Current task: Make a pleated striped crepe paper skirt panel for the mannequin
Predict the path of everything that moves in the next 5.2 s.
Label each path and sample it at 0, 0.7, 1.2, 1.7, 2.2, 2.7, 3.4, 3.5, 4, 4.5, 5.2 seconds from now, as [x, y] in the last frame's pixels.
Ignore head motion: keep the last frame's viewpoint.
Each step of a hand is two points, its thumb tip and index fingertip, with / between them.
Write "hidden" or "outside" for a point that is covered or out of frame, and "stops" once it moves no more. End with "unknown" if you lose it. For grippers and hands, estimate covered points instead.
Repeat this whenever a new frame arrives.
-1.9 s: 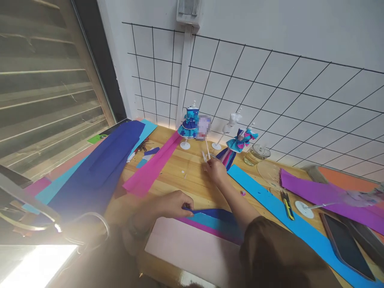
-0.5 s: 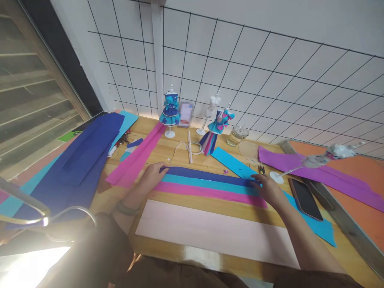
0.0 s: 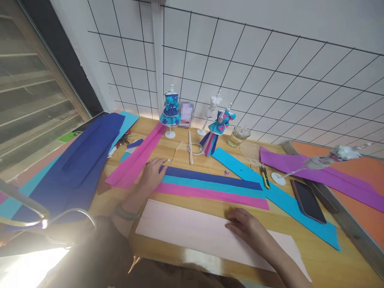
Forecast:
pale pink crepe paper strip: [215, 233] [218, 222] [222, 223] [218, 222] [217, 222] [219, 221] [218, 223] [219, 224] [222, 223] stops
left hand: [166, 166]/[168, 161] [185, 200]/[182, 203] [187, 198]/[185, 203] [187, 198]/[186, 202] [190, 218]/[192, 204] [188, 202]/[190, 205] [185, 201]/[188, 202] [184, 201]/[188, 202] [184, 201]/[188, 200] [188, 207]/[182, 210] [187, 208]/[180, 210]
right hand: [229, 224]/[228, 223] [237, 212]/[230, 208] [216, 225]/[211, 223] [221, 224]/[215, 223] [220, 216]/[218, 217] [225, 215]/[223, 214] [274, 230]/[272, 228] [278, 231]/[276, 228] [294, 231]/[289, 229] [292, 229]/[290, 232] [290, 227]/[290, 233]

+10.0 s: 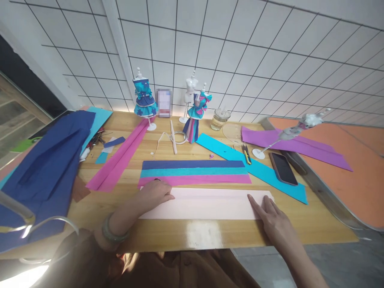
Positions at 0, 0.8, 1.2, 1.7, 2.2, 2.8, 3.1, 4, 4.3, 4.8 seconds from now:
left hand: [174, 196]/[165, 198] [173, 197]/[164, 198] [174, 197]/[165, 199] [174, 197]/[165, 198] [173, 196]/[175, 193] [198, 203]/[201, 206] [201, 196]/[200, 201] [200, 200]/[210, 196] stops
right hand: [268, 213]/[251, 196] [257, 213]/[247, 194] [231, 213]/[236, 196] [244, 205]/[246, 194] [273, 194]/[271, 190] [266, 202]/[264, 194] [265, 200]/[262, 197] [265, 197]/[265, 197] [267, 197]/[266, 197] [271, 196]/[271, 191]

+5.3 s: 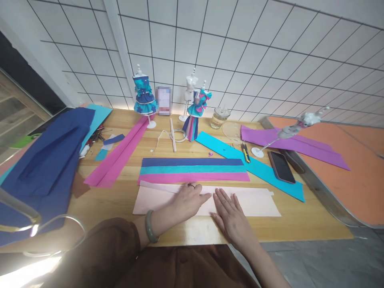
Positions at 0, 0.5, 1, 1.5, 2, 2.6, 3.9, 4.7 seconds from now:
left hand: [201, 198]/[208, 196] [198, 199]/[208, 196] [198, 199]/[208, 196] [197, 199]/[208, 196] [197, 199]/[209, 196] [198, 199]/[208, 196] [197, 198]/[209, 196] [191, 194]/[205, 182]
right hand: [213, 214]/[212, 195] [234, 210]/[235, 194] [266, 197]/[263, 189] [271, 193]/[270, 188] [269, 195]/[275, 187] [228, 208]/[225, 194] [252, 206]/[253, 194] [253, 205]/[257, 193]

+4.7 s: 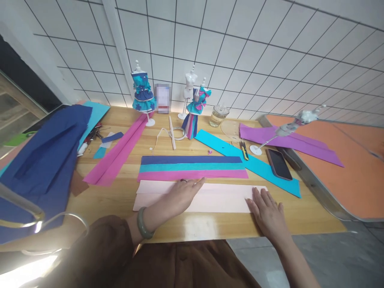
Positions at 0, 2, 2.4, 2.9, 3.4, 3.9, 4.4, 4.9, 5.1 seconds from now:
pale pink crepe paper strip: [208, 198] [198, 199] [200, 199] [200, 199] [198, 199] [202, 201] [197, 200] [200, 198] [200, 199]
left hand: [191, 191]/[205, 179] [146, 188]/[150, 176] [145, 187]/[149, 174] [154, 198]/[166, 191] stops

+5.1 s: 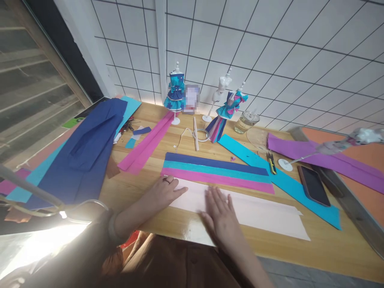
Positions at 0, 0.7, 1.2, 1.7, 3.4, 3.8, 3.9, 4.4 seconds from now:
left hand: [177, 193]/[186, 189] [153, 191]/[167, 186] [149, 191]/[161, 185] [188, 205]/[191, 190] [188, 189]/[189, 191] [195, 179]/[194, 186] [195, 180]/[194, 186] [195, 183]/[193, 186]
right hand: [203, 213]/[208, 191] [206, 218]/[211, 196] [231, 224]/[236, 204] [239, 221]/[244, 203] [288, 211]/[283, 207] [289, 207]/[285, 202] [288, 208]/[284, 203] [290, 210]/[289, 211]

